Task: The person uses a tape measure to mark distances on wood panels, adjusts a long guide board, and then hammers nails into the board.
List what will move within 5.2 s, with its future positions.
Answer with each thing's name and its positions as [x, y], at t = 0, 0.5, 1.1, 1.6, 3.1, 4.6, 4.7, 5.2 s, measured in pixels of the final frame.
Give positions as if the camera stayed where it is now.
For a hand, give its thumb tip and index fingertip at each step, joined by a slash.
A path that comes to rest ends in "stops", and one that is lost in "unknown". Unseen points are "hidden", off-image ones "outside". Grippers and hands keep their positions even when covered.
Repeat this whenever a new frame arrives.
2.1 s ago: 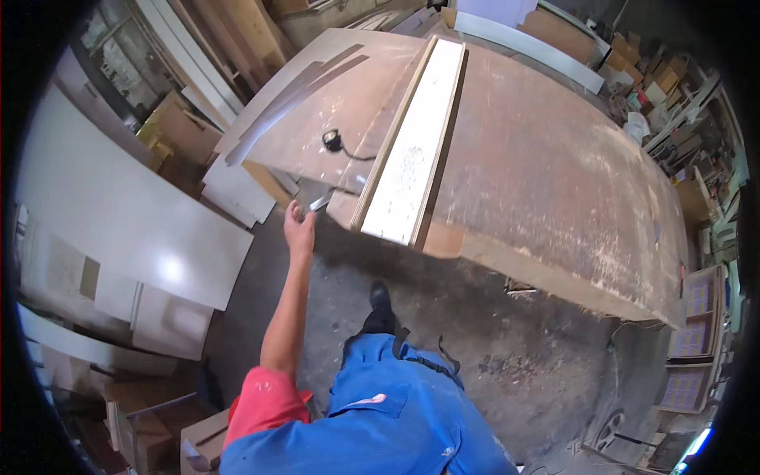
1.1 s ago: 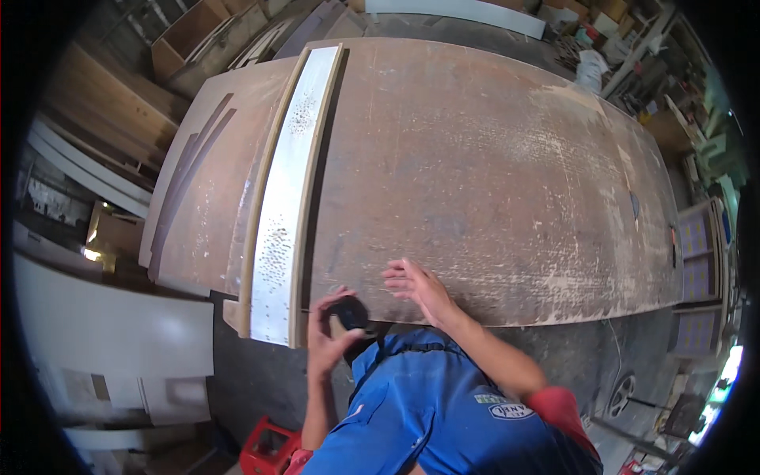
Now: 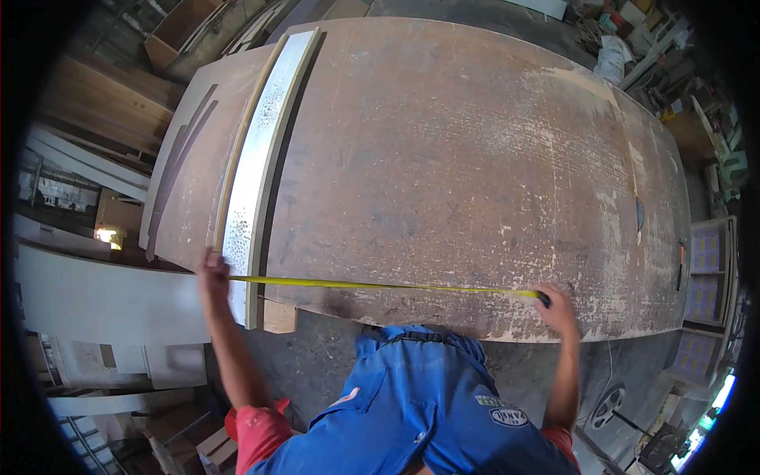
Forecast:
black tape measure with yellow blade: [543, 298] [452, 290] [457, 285] [500, 319] [594, 293] [586, 290] stops
left hand: [210, 250]/[215, 245] [311, 269]/[325, 269] [353, 262]/[357, 266] [372, 257]/[377, 262] [497, 287]/[496, 288] [498, 286]/[499, 288] [504, 292]/[502, 291] [538, 314]/[537, 286]
right hand: [533, 298]/[532, 285] [442, 291]/[442, 282] [454, 282]/[452, 270] [499, 313]/[500, 301] [575, 291]/[573, 283] [564, 283]/[565, 278] stops

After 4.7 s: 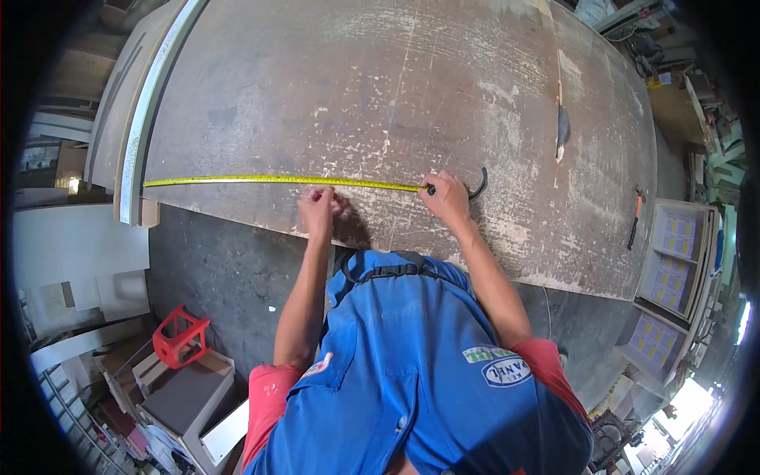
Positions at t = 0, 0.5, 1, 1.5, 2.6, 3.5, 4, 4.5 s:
left hand: [332, 185]/[333, 185] [386, 222]/[379, 184] stops

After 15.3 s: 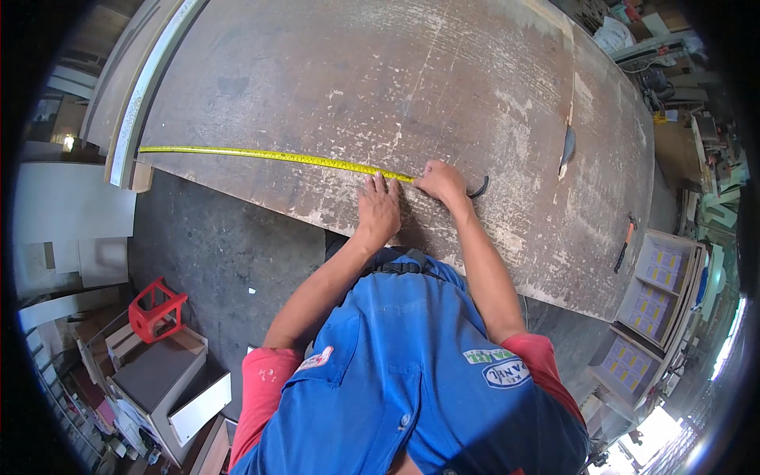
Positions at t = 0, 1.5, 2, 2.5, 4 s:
left hand: [389, 201]/[391, 174] [387, 208]/[389, 174] [368, 207]/[359, 167] stops

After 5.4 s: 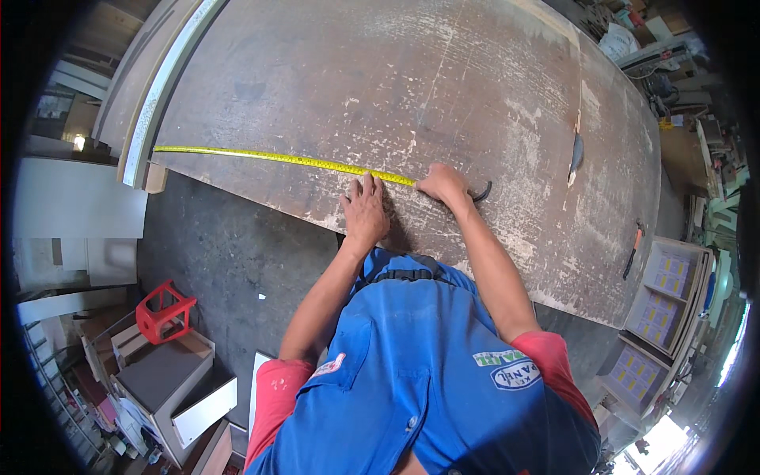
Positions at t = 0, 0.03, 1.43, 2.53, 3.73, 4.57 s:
black tape measure with yellow blade: [429, 184] [429, 184] [429, 185] [451, 189] stops
right hand: [418, 183]/[433, 172] [418, 183]/[433, 172] [419, 183]/[434, 173] [443, 190]/[457, 187] stops

